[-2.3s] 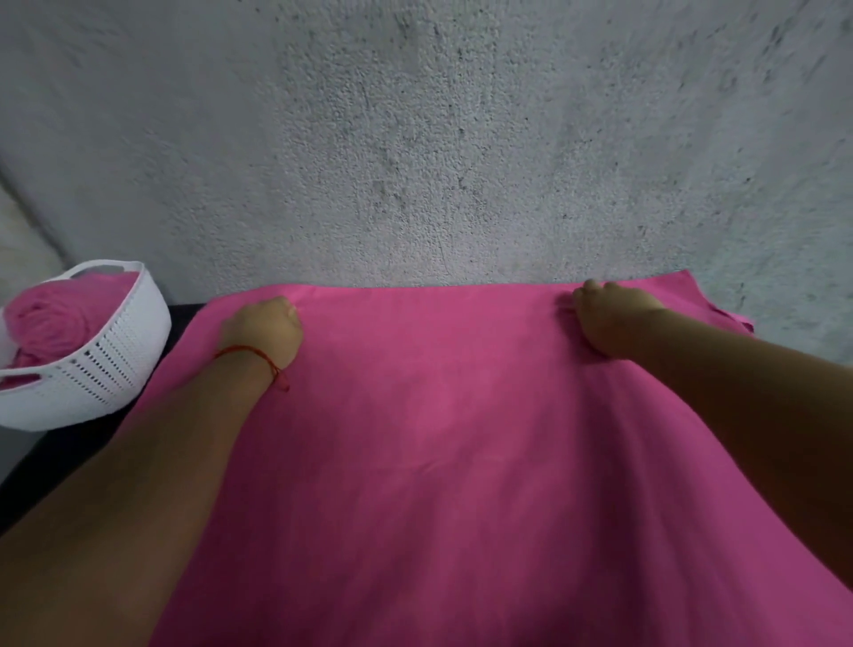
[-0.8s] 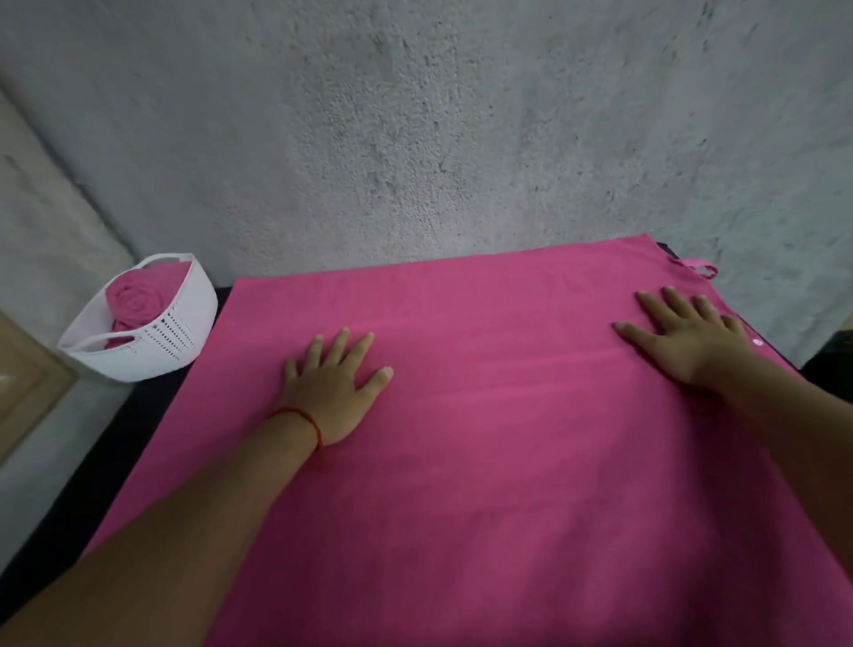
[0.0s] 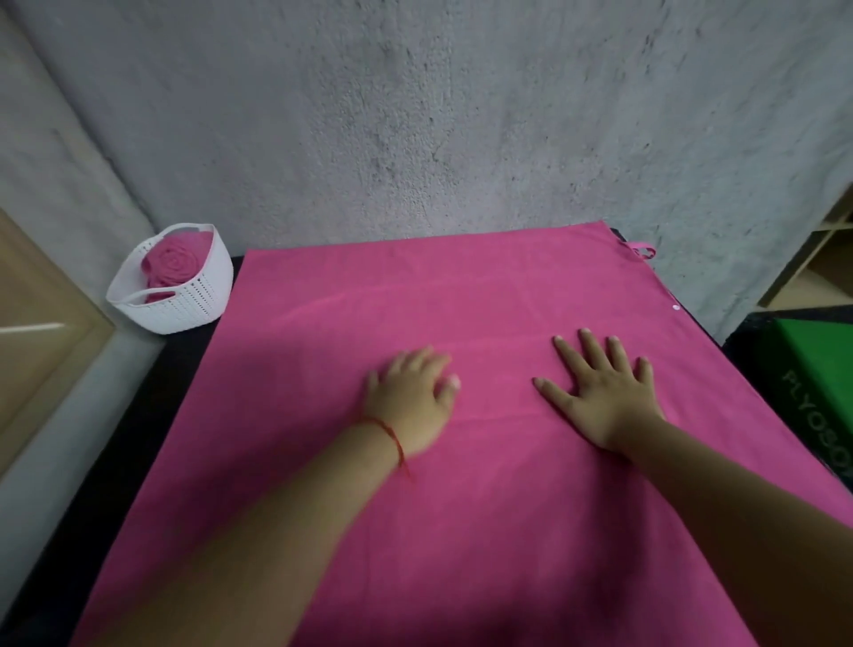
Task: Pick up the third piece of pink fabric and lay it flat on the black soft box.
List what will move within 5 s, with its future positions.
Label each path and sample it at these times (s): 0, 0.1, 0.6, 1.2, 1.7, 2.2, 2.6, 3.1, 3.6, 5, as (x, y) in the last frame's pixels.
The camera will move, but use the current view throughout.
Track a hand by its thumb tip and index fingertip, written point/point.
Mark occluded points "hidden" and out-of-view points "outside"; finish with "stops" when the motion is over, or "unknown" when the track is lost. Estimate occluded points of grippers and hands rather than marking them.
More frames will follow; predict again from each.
left hand: (450, 380)/(442, 353) (440, 430)/(428, 386) (302, 477)/(276, 429) (302, 478)/(282, 437) outside/(317, 587) outside/(119, 612) outside outside outside outside
right hand: (539, 377)/(559, 334) (538, 373)/(559, 331) (534, 411)/(542, 368) (714, 525)/(734, 456) outside/(669, 570) (827, 640)/(829, 574) outside outside outside outside

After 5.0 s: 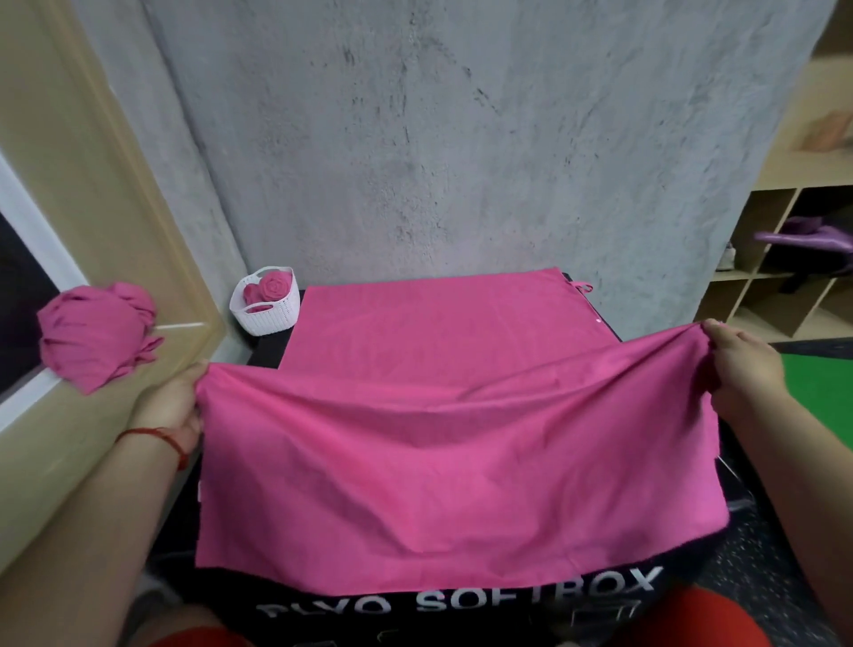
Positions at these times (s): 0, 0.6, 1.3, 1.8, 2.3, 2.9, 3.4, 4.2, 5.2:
large pink towel: (453, 420) (458, 412) (456, 429) (457, 437) (458, 434) (458, 434) (452, 434) (462, 410) (447, 381)
left hand: (207, 368)/(217, 366) (282, 439)/(260, 443) (258, 466)/(251, 463) (243, 498)/(238, 490) (223, 538)/(210, 567) (204, 563)/(199, 583) (182, 511)/(201, 544) (251, 303)/(269, 305) (308, 311)/(313, 312)
right hand: (708, 324)/(701, 329) (608, 405)/(630, 393) (637, 437)/(659, 420) (654, 471)/(675, 450) (678, 521)/(697, 531) (682, 530)/(679, 541) (734, 462)/(730, 489) (688, 280)/(687, 277) (547, 298)/(544, 298)

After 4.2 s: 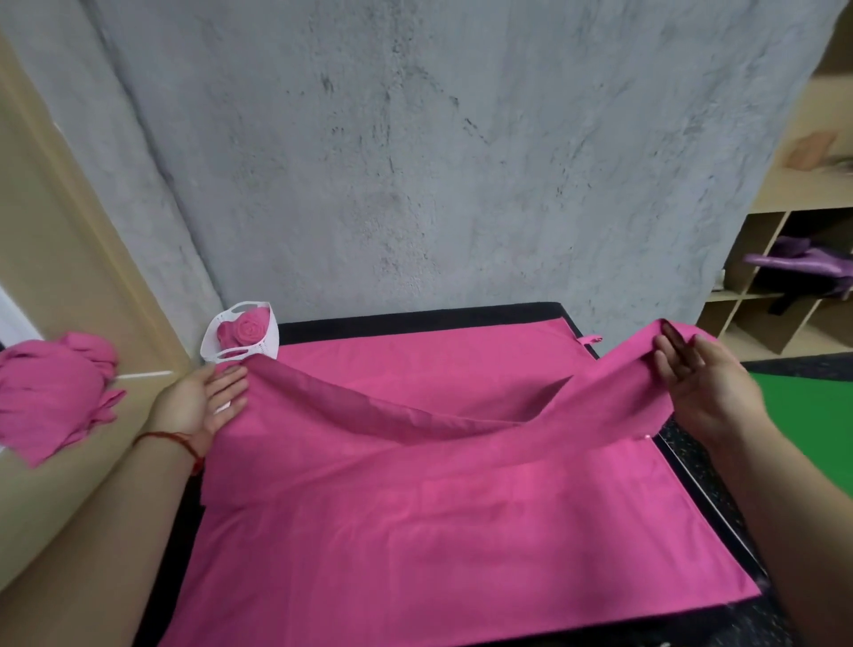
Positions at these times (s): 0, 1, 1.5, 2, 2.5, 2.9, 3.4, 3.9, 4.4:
large pink towel: (453, 474) (444, 454) (447, 448) (450, 455) (447, 450) (444, 451) (448, 450) (461, 447) (461, 447)
left hand: (219, 368)/(239, 369) (287, 352)/(294, 352) (295, 339)/(303, 344) (295, 339)/(303, 345) (289, 341)/(297, 345) (290, 340)/(301, 345) (312, 351)/(312, 343) (343, 342)/(321, 334) (344, 343)/(318, 333)
right hand: (694, 342)/(693, 338) (540, 333)/(537, 332) (536, 335)/(548, 332) (556, 326)/(557, 327) (561, 314)/(562, 313) (558, 322)/(564, 318) (540, 320)/(539, 315) (510, 338)/(521, 322) (504, 336)/(526, 317)

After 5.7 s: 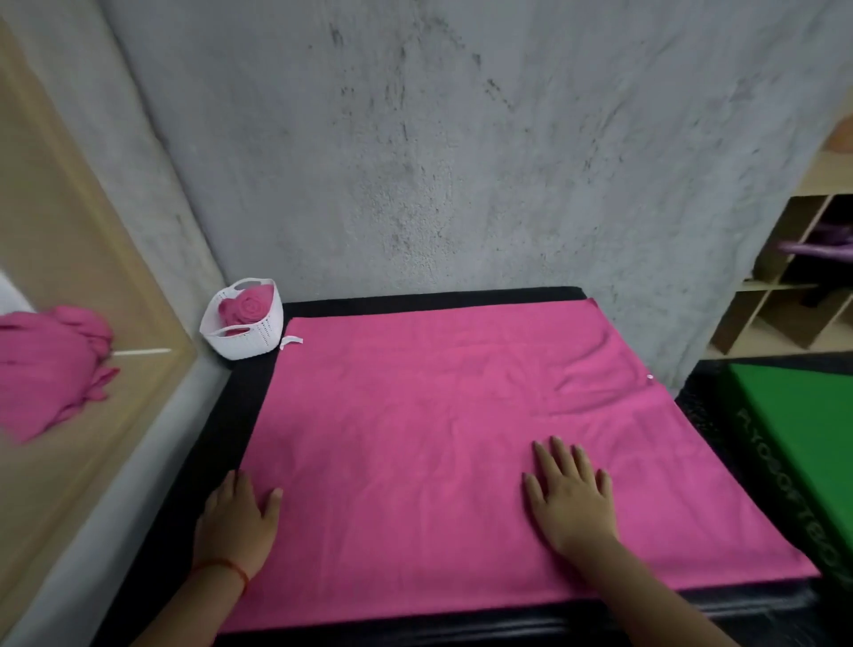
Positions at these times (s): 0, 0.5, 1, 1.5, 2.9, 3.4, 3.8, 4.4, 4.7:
large pink towel: (473, 440) (473, 458) (471, 453) (469, 462) (480, 468) (467, 461) (480, 469) (489, 473) (489, 458)
left hand: (275, 494)/(242, 478) (202, 573)/(198, 579) (172, 576)/(163, 617) (213, 611)/(217, 598) (419, 523)/(408, 495) (298, 555)/(271, 537) (208, 618)/(192, 641) (165, 622)/(172, 605) (110, 576)/(139, 552)
right hand: (526, 474)/(536, 440) (549, 565)/(562, 512) (551, 570)/(561, 521) (560, 580)/(574, 528) (793, 553)/(792, 547) (790, 561)/(804, 578) (795, 562)/(805, 587) outside/(833, 575) outside

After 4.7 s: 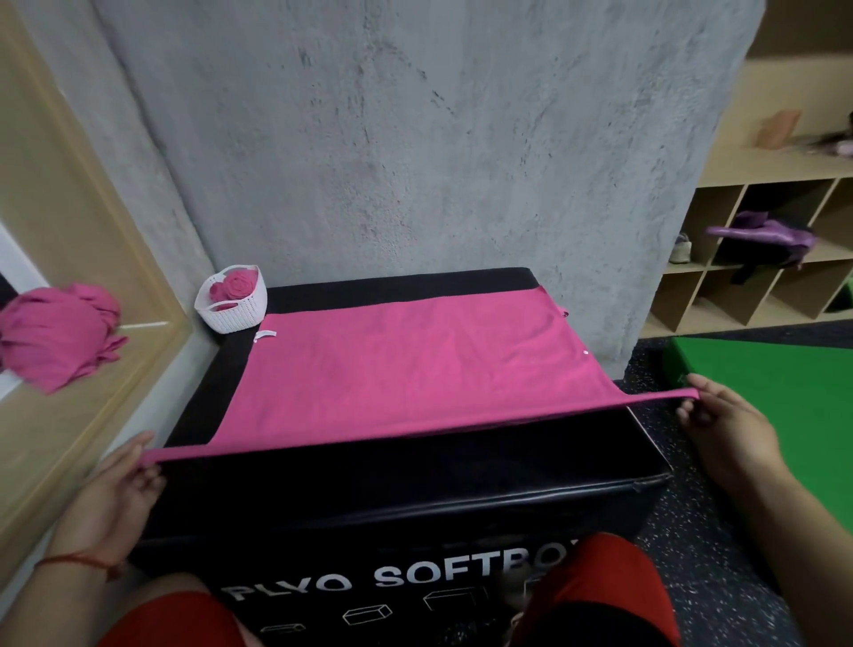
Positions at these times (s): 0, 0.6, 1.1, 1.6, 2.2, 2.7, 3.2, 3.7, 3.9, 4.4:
large pink towel: (420, 374) (407, 382) (398, 375) (390, 390) (396, 358) (402, 380) (401, 375) stops
left hand: (138, 458)/(159, 441) (129, 417)/(128, 414) (103, 376)/(117, 378) (81, 380)/(102, 384) (165, 310)/(178, 320) (243, 340)/(246, 354) (243, 323)/(244, 334) (246, 333)/(248, 343) stops
right hand: (701, 402)/(685, 383) (664, 346)/(659, 350) (685, 320)/(674, 327) (676, 320)/(664, 330) (609, 267)/(605, 281) (543, 311)/(552, 312) (549, 319)/(550, 315) (545, 312)/(548, 304) (547, 312)/(546, 308) (547, 312)/(547, 311)

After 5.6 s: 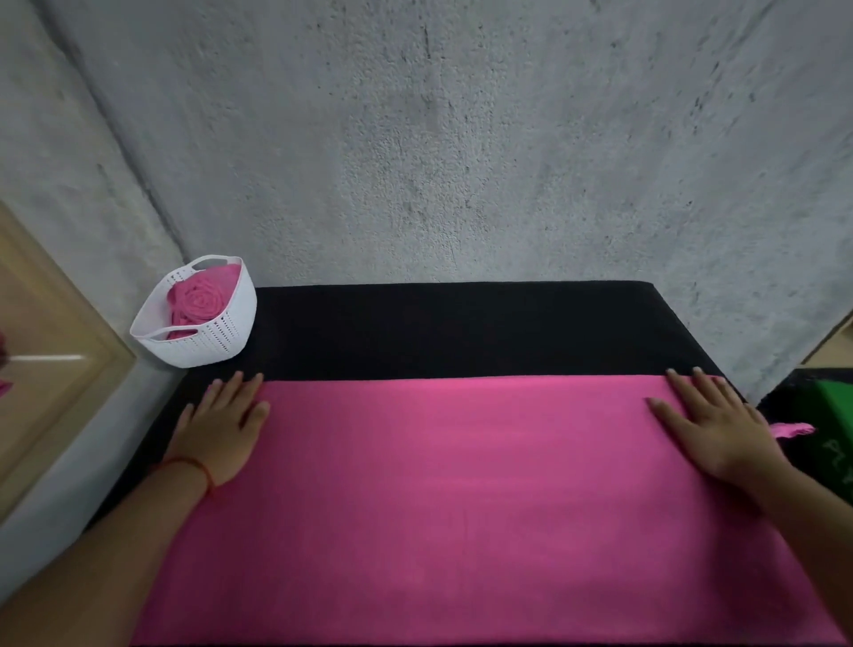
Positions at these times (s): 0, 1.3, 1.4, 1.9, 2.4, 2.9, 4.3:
left hand: (259, 403)/(253, 374) (390, 416)/(364, 388) (455, 445)/(434, 407) (268, 477)/(247, 434) (475, 547)/(459, 485) (277, 627)/(234, 541) outside/(285, 596)
right hand: (654, 400)/(675, 369) (530, 407)/(540, 378) (467, 451)/(470, 411) (667, 470)/(683, 426) (494, 533)/(500, 475) (666, 619)/(692, 537) outside/(818, 607)

